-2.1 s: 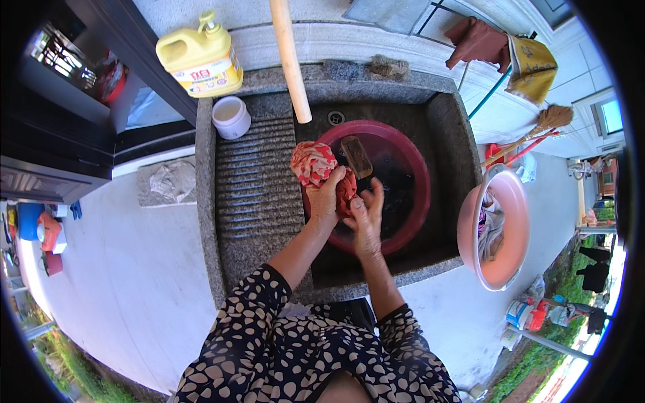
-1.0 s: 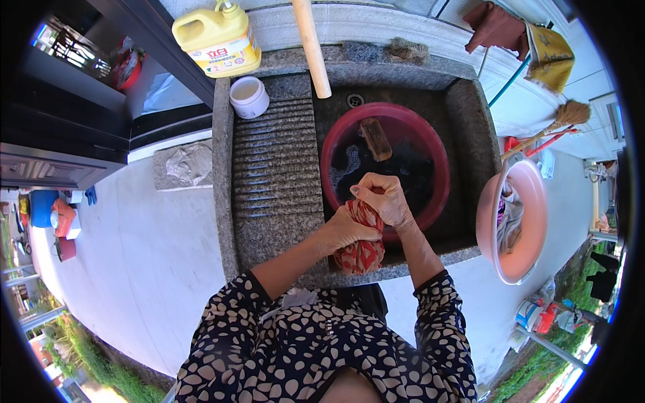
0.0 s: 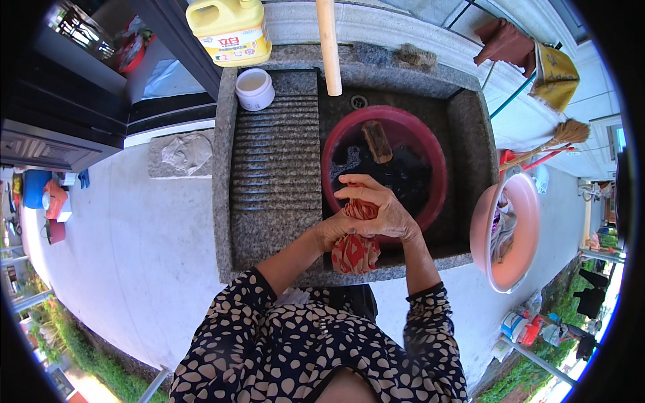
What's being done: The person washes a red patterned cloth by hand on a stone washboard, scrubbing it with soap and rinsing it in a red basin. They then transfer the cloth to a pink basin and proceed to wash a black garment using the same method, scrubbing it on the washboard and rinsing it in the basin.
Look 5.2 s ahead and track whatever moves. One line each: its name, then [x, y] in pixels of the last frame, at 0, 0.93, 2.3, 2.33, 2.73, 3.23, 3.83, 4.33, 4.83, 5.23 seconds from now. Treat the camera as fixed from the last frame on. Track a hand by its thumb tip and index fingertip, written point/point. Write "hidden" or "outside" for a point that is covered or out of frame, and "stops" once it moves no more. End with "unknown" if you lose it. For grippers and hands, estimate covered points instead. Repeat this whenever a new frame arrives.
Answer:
red patterned cloth: [357, 237] [362, 225] [546, 232] [538, 231] [510, 222] stops
black garment: [403, 176] [403, 176] [403, 176] [403, 176] [370, 181] [375, 184] [374, 186] [383, 190] [425, 177] [395, 183]
left hand: [371, 233]/[381, 217] [377, 214]/[371, 201] [402, 199]/[404, 204] [397, 199]/[398, 202] [351, 193]/[348, 181] [346, 221]/[344, 204] [345, 218]/[350, 196] [340, 209]/[344, 195] [353, 179]/[349, 171] [352, 198]/[349, 194]
right hand: [349, 229]/[342, 193] [351, 180]/[356, 175] [577, 256]/[582, 244] [567, 249]/[573, 239] [516, 230]/[530, 221] [372, 220]/[367, 205] [385, 186]/[390, 175] [422, 175]/[418, 171] [499, 169]/[498, 163] [442, 163]/[442, 160]

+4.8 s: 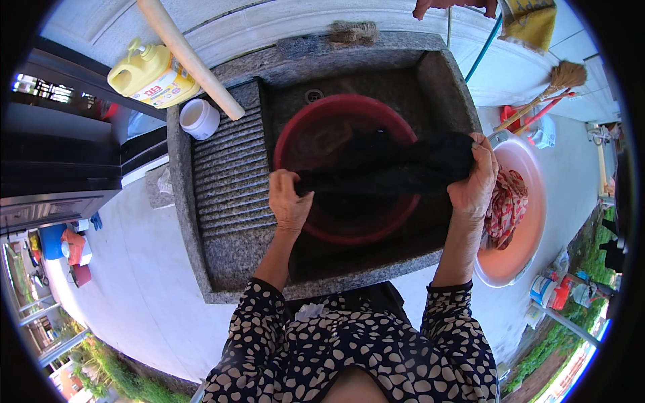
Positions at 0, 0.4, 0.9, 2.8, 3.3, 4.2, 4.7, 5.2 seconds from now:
black garment: [381, 169] [354, 181] [339, 203] [242, 215] [256, 198] [246, 209] stops
left hand: [309, 185]/[300, 178] [303, 209]/[300, 205] [284, 240]/[274, 234] [235, 273]/[218, 255] [244, 238]/[233, 222] [249, 230]/[220, 210] [239, 232]/[214, 209] [256, 252]/[225, 222]
right hand: [471, 144]/[466, 136] [408, 144]/[409, 141] [391, 188]/[388, 177] [202, 142]/[201, 125] [308, 173]/[311, 162] [212, 134]/[217, 124] [226, 152]/[228, 148] [258, 183]/[255, 181]

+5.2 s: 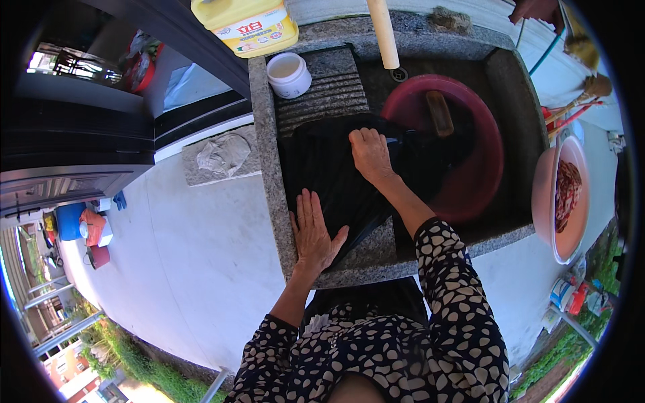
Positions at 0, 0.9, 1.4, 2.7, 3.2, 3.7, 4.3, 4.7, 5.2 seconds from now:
black garment: [341, 181] [338, 167] [341, 169] [341, 172] [344, 175] [340, 179] [334, 174] [342, 185] [342, 185]
wooden scrub brush: [439, 113] [439, 113] [439, 113] [439, 113] [435, 109] [404, 161] [355, 189] [366, 127] [362, 121]
right hand: [353, 152]/[351, 150] [336, 213]/[333, 184] [343, 227]/[338, 194] [370, 210]/[359, 187] [423, 125]/[433, 101] [400, 168]/[395, 148] [360, 208]/[350, 191] [359, 150]/[357, 129] [359, 143]/[357, 124]

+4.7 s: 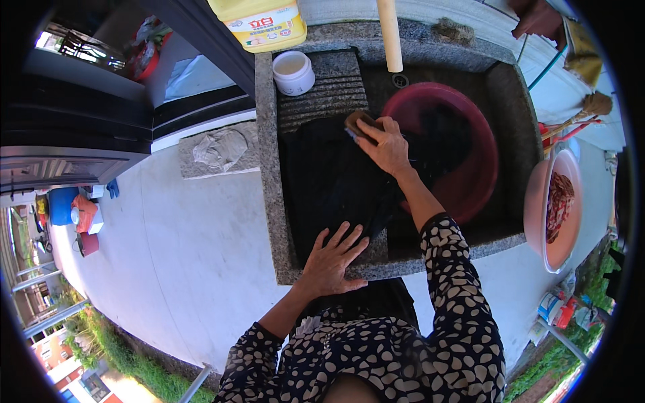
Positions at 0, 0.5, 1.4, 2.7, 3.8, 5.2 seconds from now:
black garment: [338, 183] [337, 184] [335, 189] [339, 165] [336, 199] [338, 200]
wooden scrub brush: [365, 128] [362, 122] [354, 157] [316, 193] [340, 164] [349, 128]
left hand: [367, 284]/[364, 241] [365, 288]/[366, 243] [368, 292]/[369, 245] [351, 286]/[343, 248] [327, 236]/[325, 218] [326, 238]/[328, 224]
right hand: [357, 150]/[356, 130] [357, 143]/[356, 125] [354, 176]/[348, 154] [317, 208]/[313, 187] [335, 184]/[335, 165] [339, 142]/[343, 124]

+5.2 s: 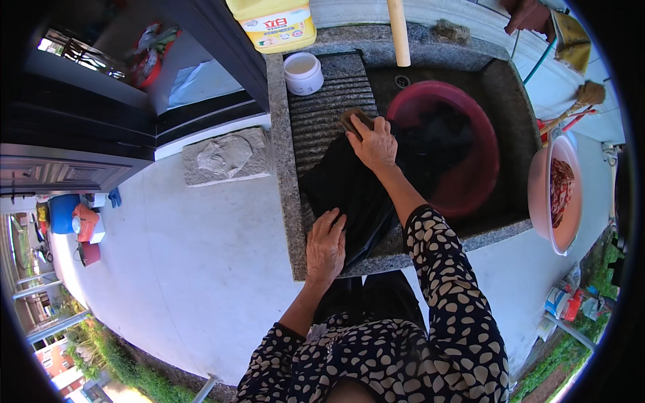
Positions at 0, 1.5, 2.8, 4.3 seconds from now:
black garment: [351, 193] [355, 180] [344, 183] [366, 189]
wooden scrub brush: [359, 124] [421, 137] [360, 182] [355, 140]
left hand: [340, 232]/[342, 217] [344, 234]/[340, 217] [375, 251]/[371, 240] [344, 196]/[327, 171]
right hand: [348, 138]/[352, 120] [420, 130]/[421, 124] [359, 199]/[354, 176] [351, 154]/[355, 129]

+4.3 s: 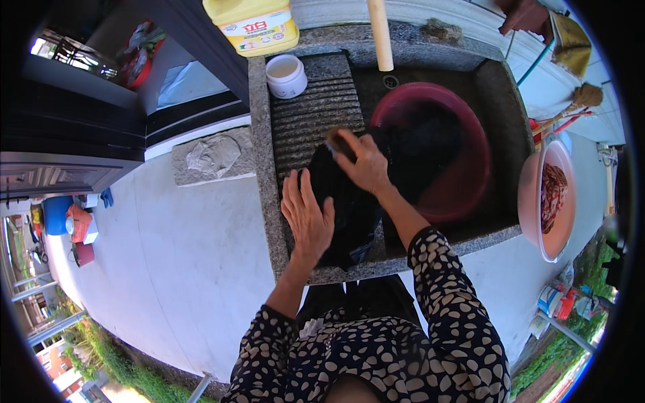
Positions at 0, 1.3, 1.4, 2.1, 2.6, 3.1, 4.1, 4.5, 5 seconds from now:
black garment: [351, 196] [361, 205] [362, 203] [396, 232] [343, 196] [341, 212] [339, 190] stops
wooden scrub brush: [342, 145] [385, 158] [411, 165] [499, 129] [334, 86] [318, 174] [340, 111] [340, 120] [337, 147]
left hand: [329, 203]/[311, 178] [349, 235]/[343, 232] [353, 236]/[346, 229] [352, 251]/[347, 252] [296, 249]/[286, 247] [355, 259]/[348, 233] [354, 255]/[354, 234] stops
right hand: [337, 159]/[341, 134] [388, 168]/[390, 146] [413, 165]/[413, 148] [507, 126]/[500, 119] [336, 81]/[338, 67] [324, 193]/[309, 177] [335, 126]/[332, 109] [337, 136]/[333, 118] [339, 166]/[331, 146]

